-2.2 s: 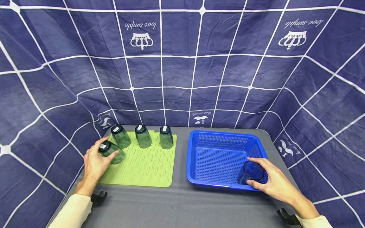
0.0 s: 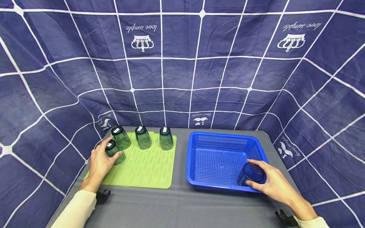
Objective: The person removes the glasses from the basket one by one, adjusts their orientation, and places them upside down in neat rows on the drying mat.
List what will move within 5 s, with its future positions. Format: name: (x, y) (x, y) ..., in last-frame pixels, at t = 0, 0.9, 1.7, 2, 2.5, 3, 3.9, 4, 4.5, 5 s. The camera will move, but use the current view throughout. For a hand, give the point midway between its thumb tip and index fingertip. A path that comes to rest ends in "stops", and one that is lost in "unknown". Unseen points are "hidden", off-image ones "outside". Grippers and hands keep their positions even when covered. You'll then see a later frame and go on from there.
dark translucent drinking glass: (251, 175) (251, 175) (251, 171) (250, 170) (248, 168) (247, 166) (244, 163) (244, 163) (243, 162) (240, 161)
left hand: (112, 146) (111, 146) (111, 146) (111, 146) (111, 146) (110, 146) (109, 142) (109, 141) (113, 139) (120, 137)
right hand: (246, 173) (246, 173) (245, 169) (245, 168) (244, 166) (243, 164) (243, 162) stops

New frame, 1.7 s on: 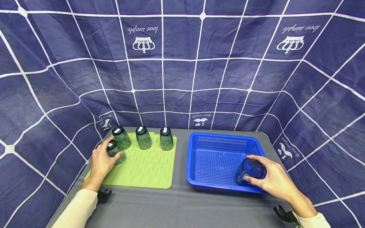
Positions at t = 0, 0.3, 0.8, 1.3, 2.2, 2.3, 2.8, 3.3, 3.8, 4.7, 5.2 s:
dark translucent drinking glass: (250, 172) (250, 170) (248, 168) (247, 166) (244, 163) (244, 163) (242, 162) (240, 161) (236, 160) (229, 158) (223, 154)
left hand: (112, 146) (112, 146) (112, 146) (111, 146) (110, 142) (110, 141) (114, 139) (121, 137) (129, 138) (148, 141) (159, 143)
right hand: (245, 170) (245, 168) (244, 166) (243, 165) (242, 162) (242, 162) (242, 160) (240, 160) (238, 159) (234, 156) (231, 154)

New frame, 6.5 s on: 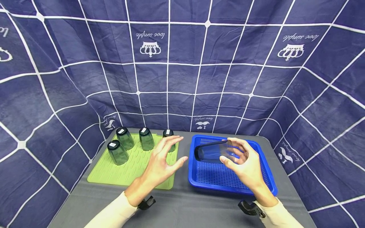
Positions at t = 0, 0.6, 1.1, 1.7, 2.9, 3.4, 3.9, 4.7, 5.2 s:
dark translucent drinking glass: (214, 152) (207, 153) (202, 154) (198, 156) (198, 157) (198, 157) (197, 158) (190, 156) (181, 156)
left hand: (182, 150) (190, 154) (194, 156) (197, 158) (198, 159) (197, 160) (195, 160) (187, 159) (177, 158)
right hand: (225, 151) (219, 151) (215, 151) (209, 152) (210, 153) (209, 154) (208, 153) (217, 150) (220, 150)

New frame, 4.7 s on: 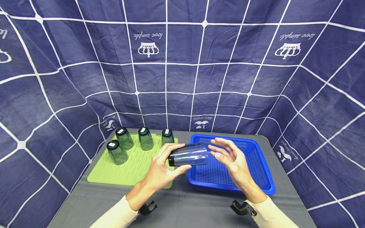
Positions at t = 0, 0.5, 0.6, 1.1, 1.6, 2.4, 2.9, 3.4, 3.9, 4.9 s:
dark translucent drinking glass: (188, 155) (179, 154) (177, 154) (168, 153) (160, 153) (153, 153) (149, 153) (147, 154) (145, 155) (143, 155)
left hand: (185, 158) (175, 157) (173, 156) (164, 155) (154, 155) (148, 154) (143, 153) (140, 153) (139, 153) (138, 150)
right hand: (214, 149) (218, 148) (219, 148) (222, 149) (224, 149) (226, 151) (228, 152) (230, 152) (231, 153) (233, 155)

